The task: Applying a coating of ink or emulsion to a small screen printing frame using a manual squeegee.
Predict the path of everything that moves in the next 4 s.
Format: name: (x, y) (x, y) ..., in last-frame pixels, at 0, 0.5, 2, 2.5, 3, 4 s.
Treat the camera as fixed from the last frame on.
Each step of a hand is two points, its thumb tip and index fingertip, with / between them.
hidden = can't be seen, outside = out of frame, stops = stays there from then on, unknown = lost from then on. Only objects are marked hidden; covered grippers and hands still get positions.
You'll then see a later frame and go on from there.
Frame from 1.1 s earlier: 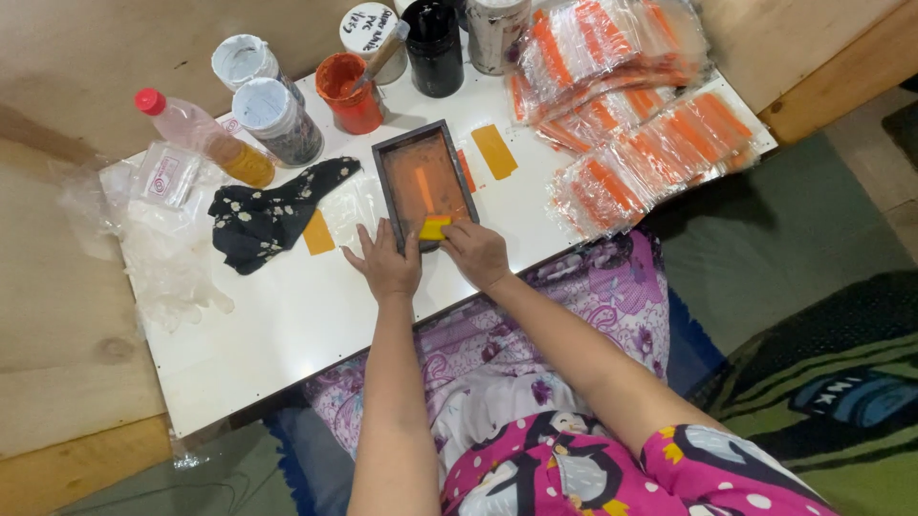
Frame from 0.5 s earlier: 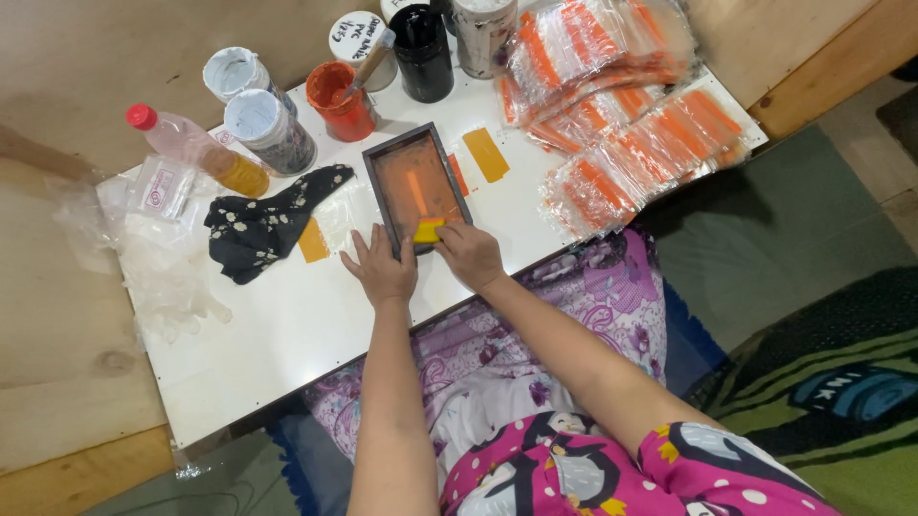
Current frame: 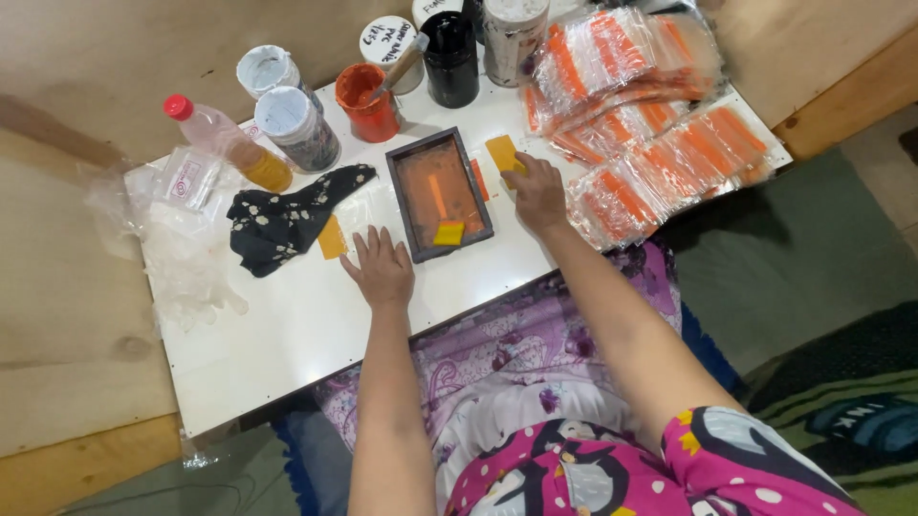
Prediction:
left hand: (400, 243)/(385, 232) (397, 245)/(388, 230) (413, 217)/(385, 207) (411, 219)/(402, 214) (410, 217)/(398, 209) (422, 251)/(413, 234)

